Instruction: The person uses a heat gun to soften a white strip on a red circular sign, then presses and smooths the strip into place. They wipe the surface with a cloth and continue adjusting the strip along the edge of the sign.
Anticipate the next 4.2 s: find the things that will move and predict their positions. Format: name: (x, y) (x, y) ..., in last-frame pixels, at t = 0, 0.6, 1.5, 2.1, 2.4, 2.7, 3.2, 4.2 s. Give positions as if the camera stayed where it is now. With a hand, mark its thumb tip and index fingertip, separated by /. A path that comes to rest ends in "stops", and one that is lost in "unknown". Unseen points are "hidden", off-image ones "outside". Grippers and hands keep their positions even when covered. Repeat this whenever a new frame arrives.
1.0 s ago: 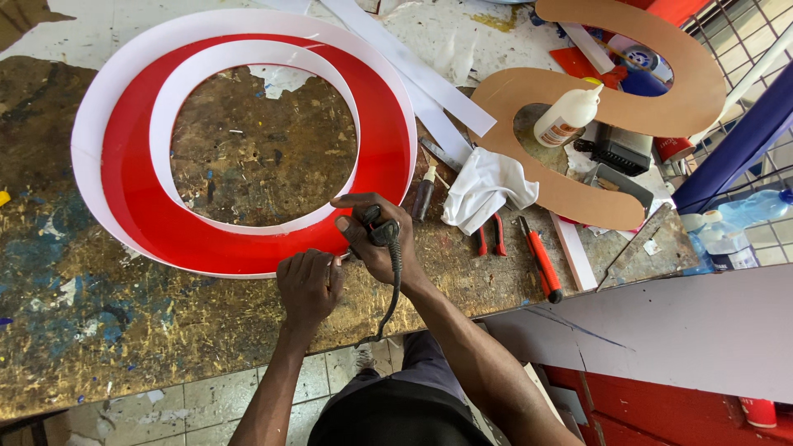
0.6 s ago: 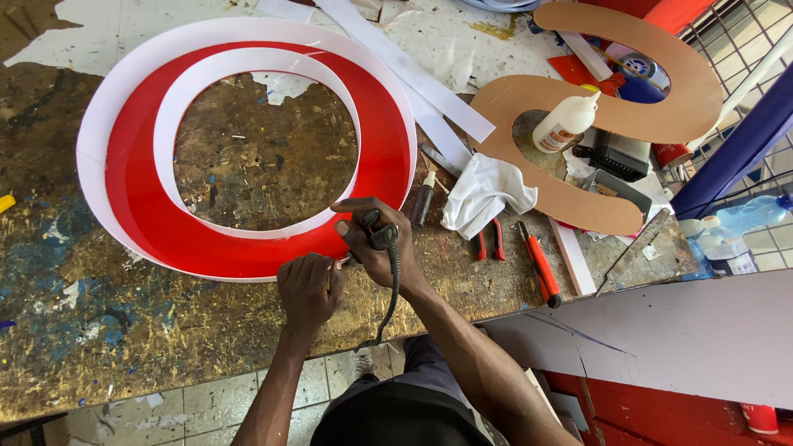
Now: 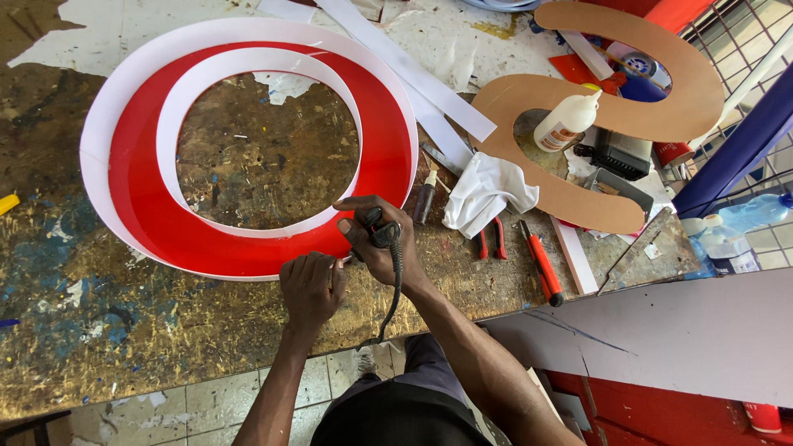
black corded heat gun: (377, 232) (377, 229) (376, 230) (377, 229) (364, 235) (363, 234) (390, 206) (389, 216)
left hand: (340, 260)/(334, 263) (339, 260)/(335, 262) (340, 260)/(335, 263) (339, 261)/(337, 258) (319, 264)/(318, 245) (325, 265)/(325, 252) (334, 260)/(334, 257) (343, 259)/(339, 255)
right hand: (344, 219)/(339, 205) (346, 219)/(340, 205) (344, 212)/(337, 199) (346, 219)/(342, 200) (332, 218)/(327, 203) (330, 215)/(325, 198) (356, 200)/(365, 154) (352, 211)/(357, 166)

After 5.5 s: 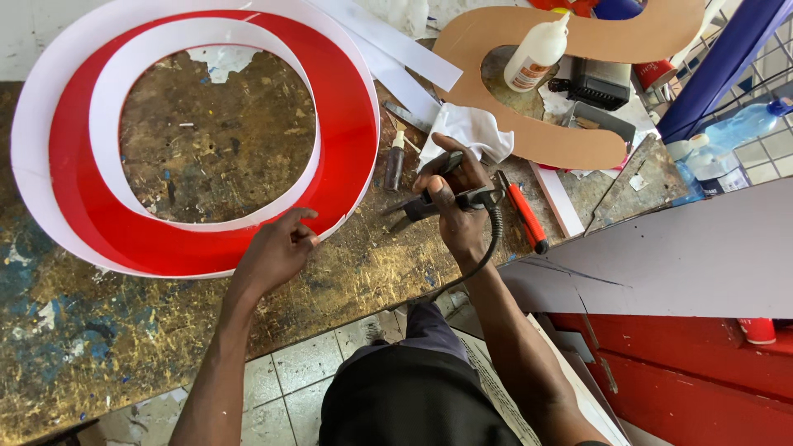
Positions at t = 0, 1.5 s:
black corded heat gun: (446, 196) (355, 188)
left hand: (315, 241)/(315, 216) (310, 245)/(302, 248)
right hand: (435, 181)/(438, 137) (321, 174)/(313, 159)

